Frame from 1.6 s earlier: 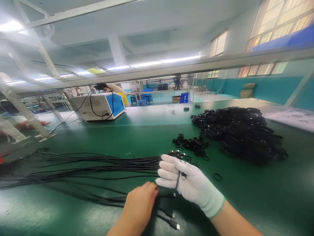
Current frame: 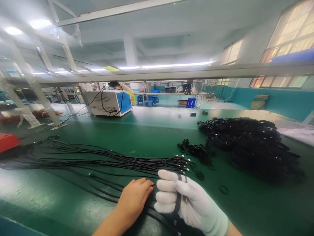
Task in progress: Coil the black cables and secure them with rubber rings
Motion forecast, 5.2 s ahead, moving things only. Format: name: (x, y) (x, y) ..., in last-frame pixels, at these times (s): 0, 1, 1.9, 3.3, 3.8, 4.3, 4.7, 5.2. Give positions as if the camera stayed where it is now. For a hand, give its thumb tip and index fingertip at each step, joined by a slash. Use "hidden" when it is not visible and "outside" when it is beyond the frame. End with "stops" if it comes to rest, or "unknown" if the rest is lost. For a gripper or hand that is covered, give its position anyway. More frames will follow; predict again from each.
black cable: (178, 200) (175, 196) (164, 215) (169, 214) (166, 225) outside (164, 214) (167, 203)
left hand: (152, 188)/(154, 197) (151, 182)/(154, 188) (164, 199)/(156, 194) (162, 209)/(164, 208) outside/(181, 218) (159, 224)/(174, 220) (157, 200)/(171, 201) (161, 194)/(163, 187)
right hand: (179, 185)/(170, 181) (175, 182)/(165, 172) (162, 207)/(150, 207) outside (151, 207)/(146, 199) (184, 207)/(172, 190) outside/(147, 195) (161, 210)/(151, 207)

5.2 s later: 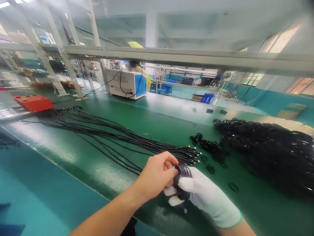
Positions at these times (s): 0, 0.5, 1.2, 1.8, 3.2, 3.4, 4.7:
black cable: (183, 180) (179, 182) (188, 175) (198, 169) (193, 162) (195, 165) (191, 171)
black rubber ring: (210, 169) (210, 169) (210, 169) (211, 163) (178, 170) (179, 168) (172, 155)
left hand: (175, 172)/(178, 167) (172, 173)/(173, 172) (178, 162)/(177, 161) (208, 160)/(209, 163) (169, 177)/(176, 176) (173, 175)/(183, 161) (179, 160)/(185, 151)
right hand: (179, 184)/(167, 179) (171, 185)/(166, 187) (181, 180)/(173, 176) (199, 182)/(182, 167) (188, 173)/(183, 159) (186, 170)/(181, 156) (189, 186)/(178, 164)

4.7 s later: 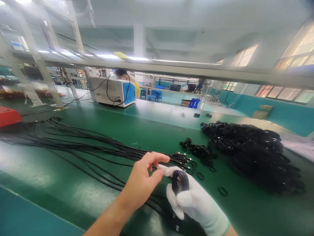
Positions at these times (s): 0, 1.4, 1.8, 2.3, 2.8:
black cable: (180, 184) (166, 176) (166, 181) (163, 185) (165, 178)
left hand: (167, 173)/(173, 163) (166, 171)/(163, 175) (166, 179)/(163, 183) (156, 175)/(166, 174) (158, 168)/(164, 165)
right hand: (178, 202)/(167, 178) (168, 181)/(161, 166) (164, 188)/(158, 175) (162, 193)/(156, 176) (171, 176)/(161, 171)

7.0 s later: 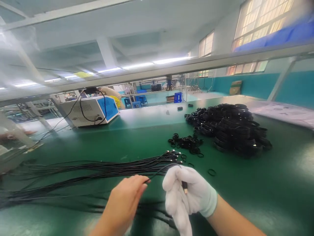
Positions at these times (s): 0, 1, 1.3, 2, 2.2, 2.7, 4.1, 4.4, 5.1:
black cable: (159, 172) (166, 198) (172, 187) (166, 213) (170, 207) (167, 200) outside (160, 206) (163, 195)
left hand: (138, 177)/(144, 173) (158, 171)/(160, 176) (149, 181)/(153, 188) (160, 190)/(157, 189) (156, 180)/(160, 187) (161, 208)/(156, 216) (153, 215)/(152, 216) unknown
right hand: (174, 164)/(160, 185) (164, 198)/(147, 206) (172, 168)/(163, 168) (167, 208)/(150, 216) (167, 199)/(146, 198) (160, 191)/(150, 191) (154, 235)/outside (159, 194)/(149, 188) (155, 188)/(150, 183)

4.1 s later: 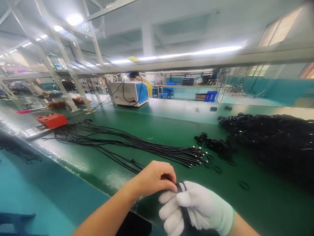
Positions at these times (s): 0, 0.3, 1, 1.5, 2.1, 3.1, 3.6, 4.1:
black cable: (184, 206) (189, 182) (188, 176) (185, 191) (184, 187) (191, 195) (192, 205) (184, 188)
right hand: (183, 199)/(175, 202) (191, 172)/(179, 165) (182, 168)/(176, 162) (180, 183)/(170, 185) (183, 183)/(170, 187) (187, 209)/(180, 209) unknown

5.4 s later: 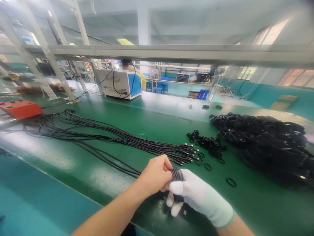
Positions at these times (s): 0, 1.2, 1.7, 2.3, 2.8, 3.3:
black cable: (178, 184) (218, 153) (202, 161) (197, 165) (179, 171) (193, 172)
black rubber ring: hidden (192, 152) (184, 160) (175, 175) (182, 177) (180, 182)
left hand: (172, 174)/(171, 172) (193, 150)/(191, 154) (179, 158)/(177, 165) (170, 184)/(179, 173) (180, 190)/(185, 165) (172, 176)/(176, 183)
right hand: (170, 185)/(164, 187) (211, 147)/(205, 145) (198, 165)/(187, 157) (195, 162)/(185, 160) (173, 184)/(169, 162) (187, 186)/(180, 165)

